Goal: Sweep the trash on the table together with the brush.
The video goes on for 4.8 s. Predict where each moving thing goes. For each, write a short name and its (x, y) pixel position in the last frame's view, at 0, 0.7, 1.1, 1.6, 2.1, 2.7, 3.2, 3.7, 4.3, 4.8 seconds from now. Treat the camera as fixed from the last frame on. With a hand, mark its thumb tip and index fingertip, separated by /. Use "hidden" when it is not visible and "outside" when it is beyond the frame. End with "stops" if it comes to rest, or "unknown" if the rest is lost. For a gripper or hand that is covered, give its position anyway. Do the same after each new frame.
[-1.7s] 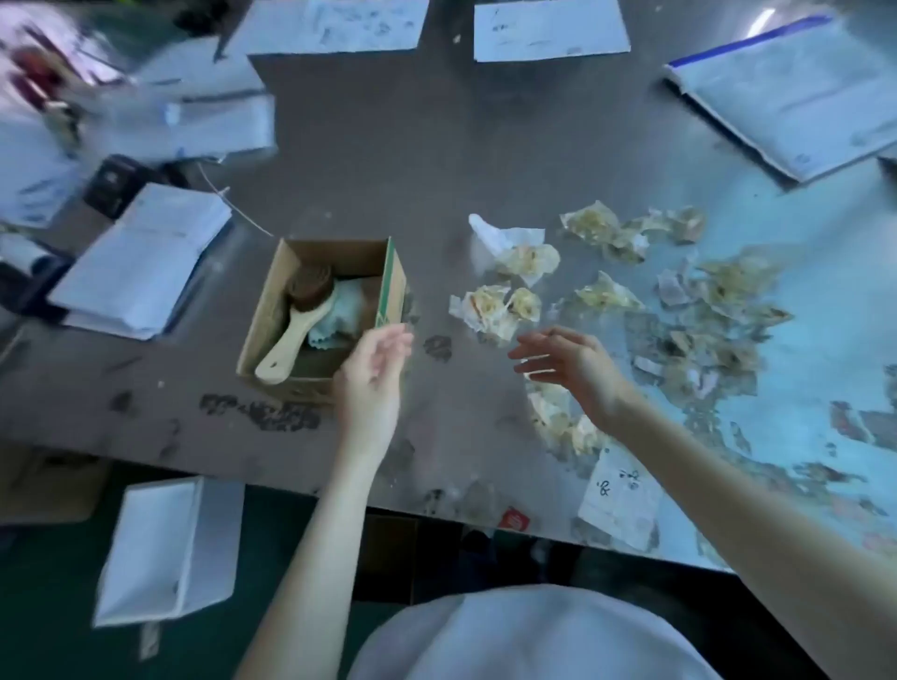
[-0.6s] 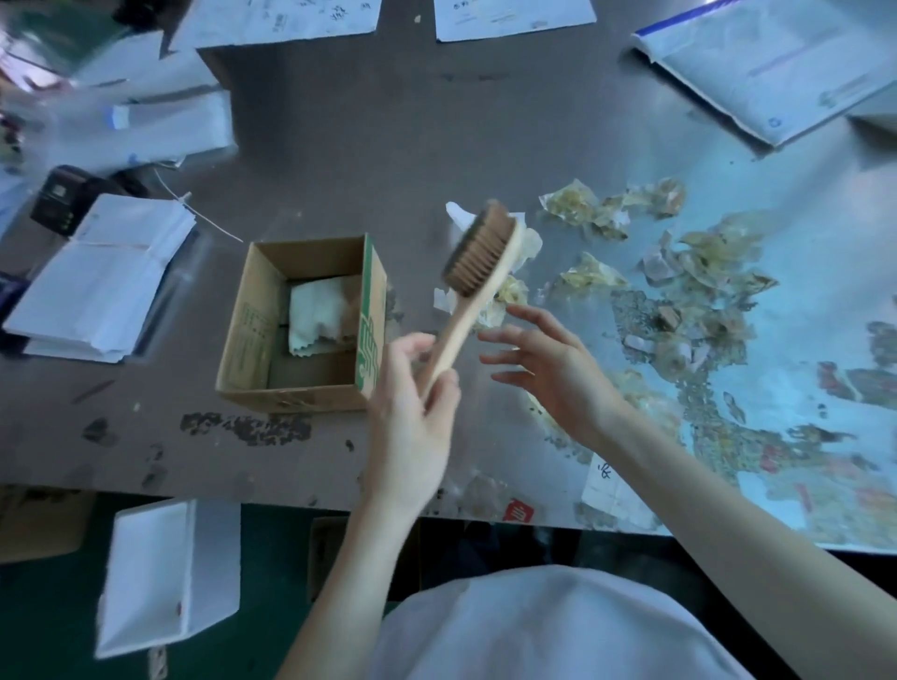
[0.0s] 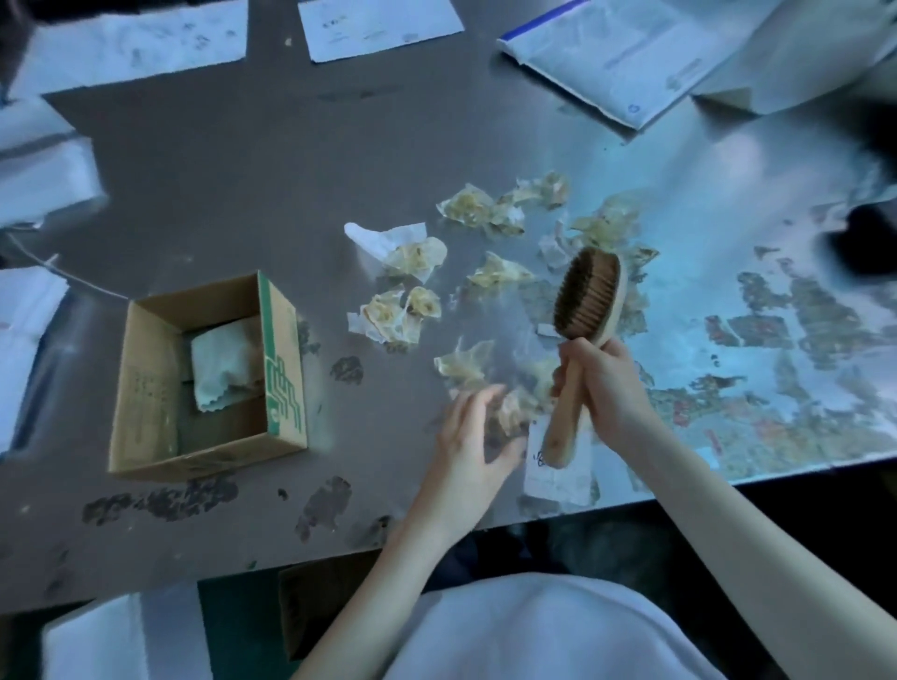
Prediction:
wooden brush: (582, 351) (653, 329) (575, 367) (653, 416) (564, 424) (584, 328) (551, 377) (588, 386) (525, 420) (510, 425)
small bunch of crumpled tape scraps: (507, 393) (507, 393) (543, 412) (545, 412) (511, 408) (487, 397) (480, 398) (479, 390) (466, 404) (461, 408)
left hand: (525, 440)/(510, 390) (515, 421)/(480, 371) (540, 437)/(484, 370) (554, 479)/(511, 380) (521, 447)/(489, 375) (494, 447)/(477, 389) (500, 451)/(457, 376) (495, 444)/(454, 368) (492, 447)/(434, 370) (481, 442)/(446, 370)
right hand: (563, 355)/(570, 350) (647, 341)/(649, 283) (567, 384)/(563, 322) (636, 425)/(641, 360) (547, 436)/(555, 371) (572, 340)/(579, 281) (531, 398)/(531, 337) (577, 398)/(572, 333) (510, 431)/(506, 369) (496, 435)/(488, 375)

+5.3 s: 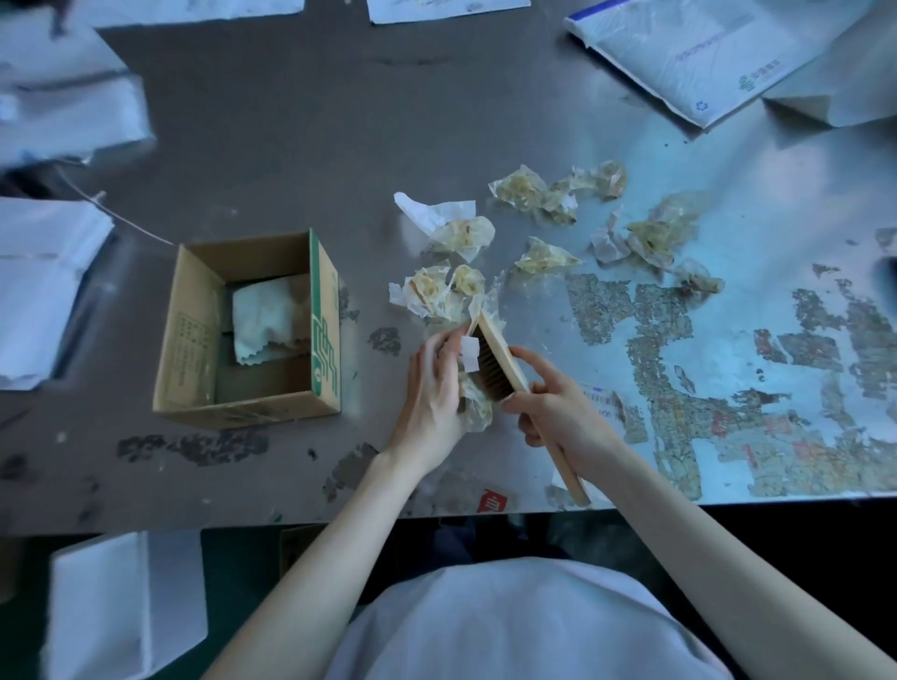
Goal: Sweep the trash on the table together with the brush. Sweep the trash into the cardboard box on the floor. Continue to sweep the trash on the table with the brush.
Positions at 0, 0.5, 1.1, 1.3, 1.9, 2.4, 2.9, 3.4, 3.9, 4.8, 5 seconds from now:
wooden brush: (521, 398) (474, 421) (327, 549) (276, 595) (317, 581) (341, 547) (328, 561) (285, 609) (300, 570) (583, 390) (645, 372)
small bunch of crumpled tape scraps: (472, 376) (414, 412) (279, 567) (243, 617) (305, 592) (346, 564) (333, 571) stops
left hand: (466, 406)/(460, 330) (421, 440)/(390, 374) (301, 585)/(217, 568) (251, 626)/(182, 623) (306, 615)/(278, 609) (324, 595)/(312, 589) (292, 628)/(293, 618) outside outside/(183, 655) (450, 401)/(444, 383) (500, 383)/(493, 364)
right hand: (504, 408)/(498, 351) (460, 436)/(434, 382) (318, 579)/(269, 536) (273, 624)/(225, 590) (317, 595)/(287, 592) (341, 559)/(324, 550) (327, 576)/(311, 565) (285, 627)/(249, 603) (301, 592)/(257, 547) (576, 403)/(565, 349) (632, 384)/(634, 327)

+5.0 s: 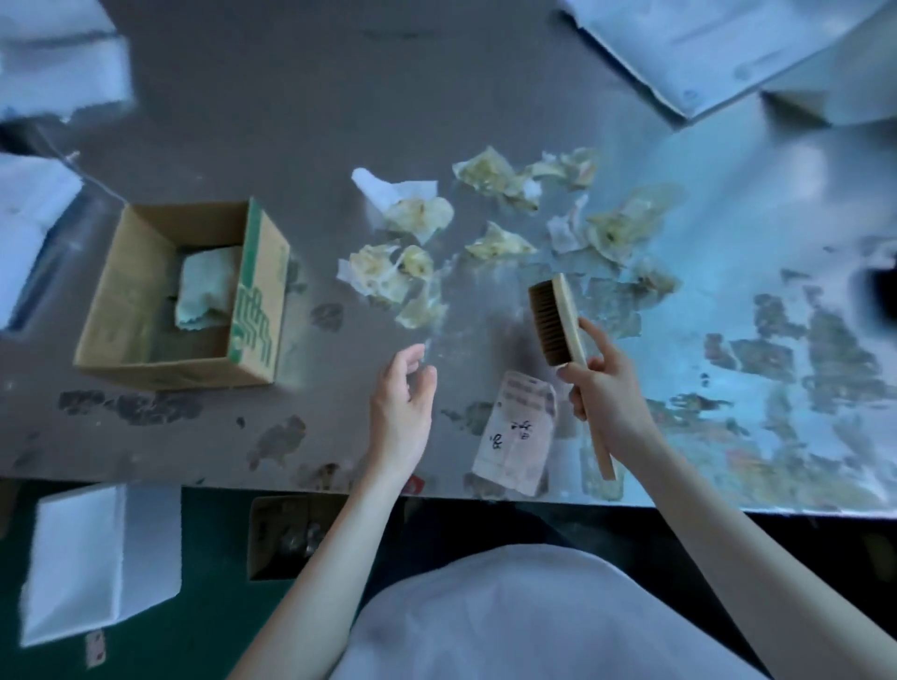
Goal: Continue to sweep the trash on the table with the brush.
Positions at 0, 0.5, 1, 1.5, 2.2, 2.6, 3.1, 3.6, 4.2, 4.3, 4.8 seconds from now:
wooden brush: (577, 367) (694, 299) (597, 307) (581, 285) (613, 250) (555, 298) (587, 298) (532, 330) (541, 297) (550, 273) (534, 294)
large bunch of crumpled yellowish tape: (388, 276) (388, 276) (388, 276) (388, 276) (388, 276) (460, 302) (459, 301) (456, 303) (458, 309) stops
left hand: (427, 366)/(425, 347) (428, 320)/(420, 291) (408, 289)/(385, 256) (424, 302)/(402, 264) (443, 311)/(419, 271) (441, 322)/(417, 282) (430, 324)/(411, 285) (456, 342)/(429, 292) (455, 346)/(425, 299) (457, 347)/(426, 300) (459, 364)/(426, 305)
right hand: (562, 378)/(572, 320) (680, 304)/(721, 262) (583, 321)/(602, 264) (568, 306)/(584, 236) (608, 264)/(615, 210) (550, 319)/(547, 260) (574, 308)/(588, 251) (518, 341)/(534, 281) (533, 309)/(548, 247) (538, 286)/(553, 226) (530, 307)/(517, 252)

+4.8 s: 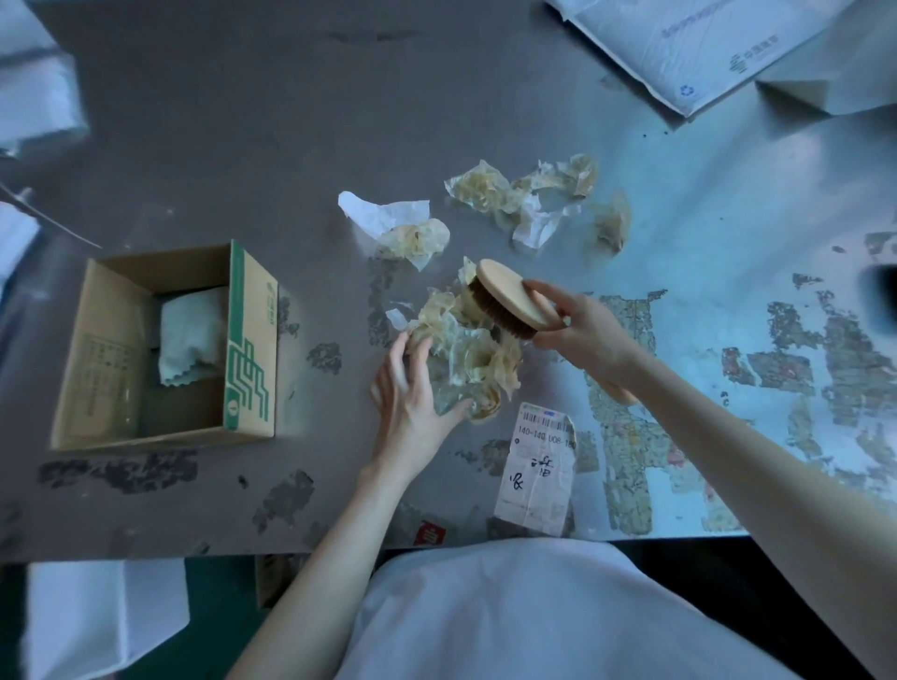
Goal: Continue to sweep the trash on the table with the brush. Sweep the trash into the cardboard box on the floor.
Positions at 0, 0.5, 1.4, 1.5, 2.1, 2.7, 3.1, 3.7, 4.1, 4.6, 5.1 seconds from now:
wooden brush: (544, 322) (519, 372) (515, 369) (512, 368) (467, 417) (322, 560) (198, 679) outside (262, 604) (321, 549) (294, 591)
large bunch of crumpled yellowish tape: (462, 344) (460, 349) (446, 345) (442, 345) (385, 425) (221, 614) outside outside (251, 620) (309, 580) (314, 573)
left hand: (470, 401)/(430, 340) (467, 395)/(433, 346) (454, 377)/(426, 322) (452, 378)/(421, 324) (409, 451)/(363, 406) (276, 616)/(190, 607) outside outside (267, 629)/(238, 629) (291, 586)/(282, 590) (251, 672)/(248, 663)
right hand: (541, 337)/(523, 277) (512, 385)/(512, 320) (505, 385)/(497, 319) (502, 384)/(494, 317) (457, 438)/(432, 373) (313, 592)/(267, 525) outside/(139, 663) outside (271, 612)/(231, 619) (321, 559)/(302, 550) (294, 601)/(283, 602)

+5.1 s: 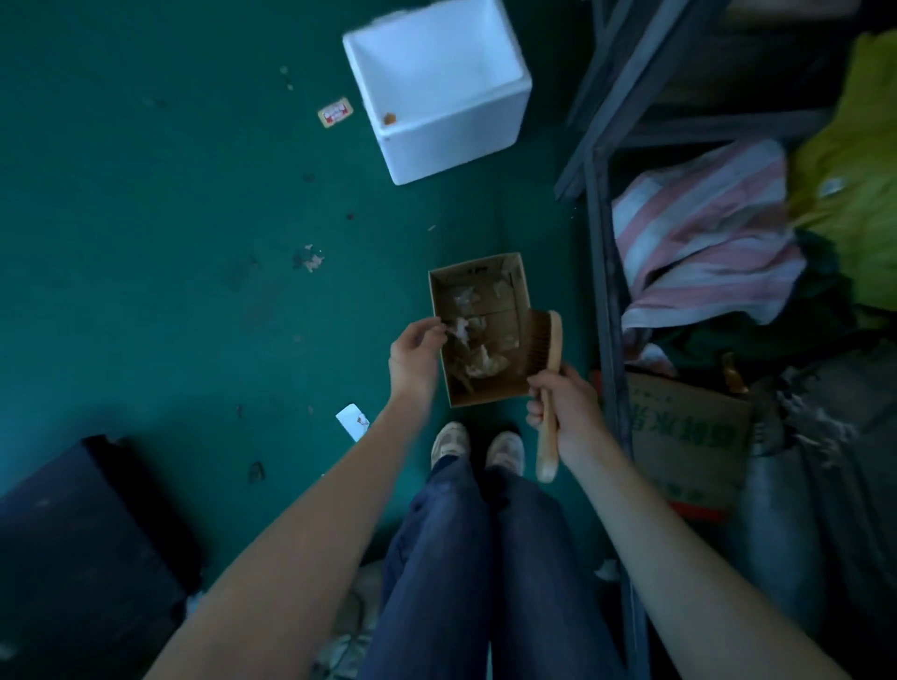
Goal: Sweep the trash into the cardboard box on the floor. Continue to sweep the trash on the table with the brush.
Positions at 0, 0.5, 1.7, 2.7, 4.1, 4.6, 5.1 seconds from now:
wooden brush: (547, 387) (652, 463) outside hidden outside outside outside
left hand: (437, 333)/(446, 325) (442, 352)/(466, 343) outside outside outside outside outside
right hand: (530, 386)/(532, 372) (619, 471)/(623, 390) outside unknown

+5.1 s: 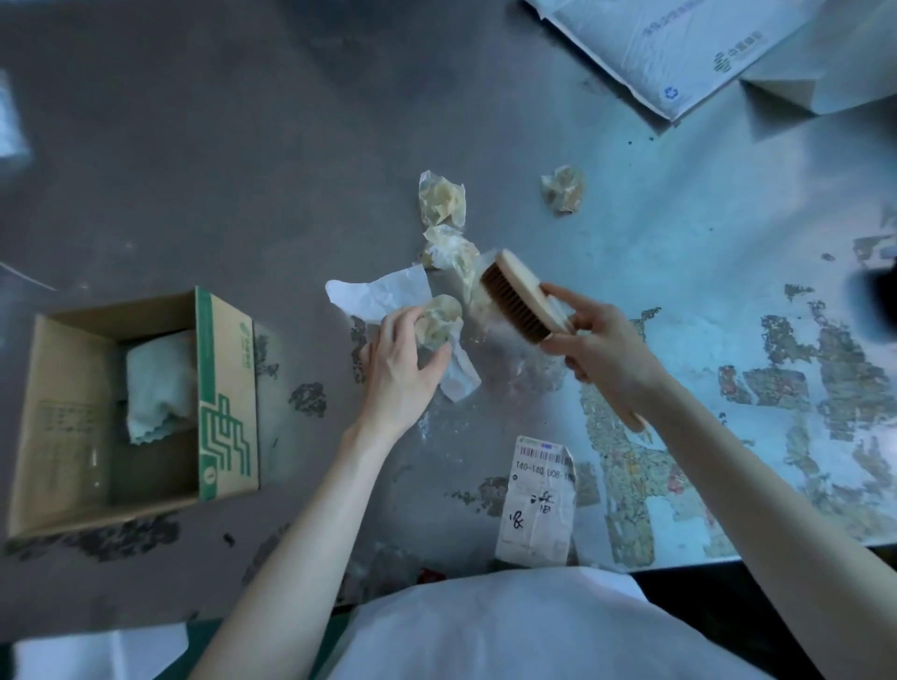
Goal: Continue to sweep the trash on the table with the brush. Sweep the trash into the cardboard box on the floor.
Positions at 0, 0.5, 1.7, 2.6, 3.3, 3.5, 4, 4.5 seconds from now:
wooden brush: (555, 329) (609, 220) (541, 361) (532, 310) (498, 374) (501, 379) (488, 442) (437, 570)
white paper with crumpled tape: (421, 317) (422, 320) (422, 323) (418, 320) (399, 330) (395, 336) (354, 415) (299, 585)
left hand: (445, 341)/(425, 307) (454, 365)/(421, 306) (441, 375)/(411, 317) (436, 365)/(401, 310) (415, 351)/(390, 308) (410, 360)/(383, 312) (381, 436)/(329, 394) (337, 583)/(270, 565)
right hand: (549, 350)/(541, 283) (596, 231)/(613, 174) (530, 373)/(513, 315) (522, 320)/(505, 275) (490, 388)/(458, 358) (494, 393)/(462, 369) (480, 455)/(446, 450) (437, 579)/(388, 597)

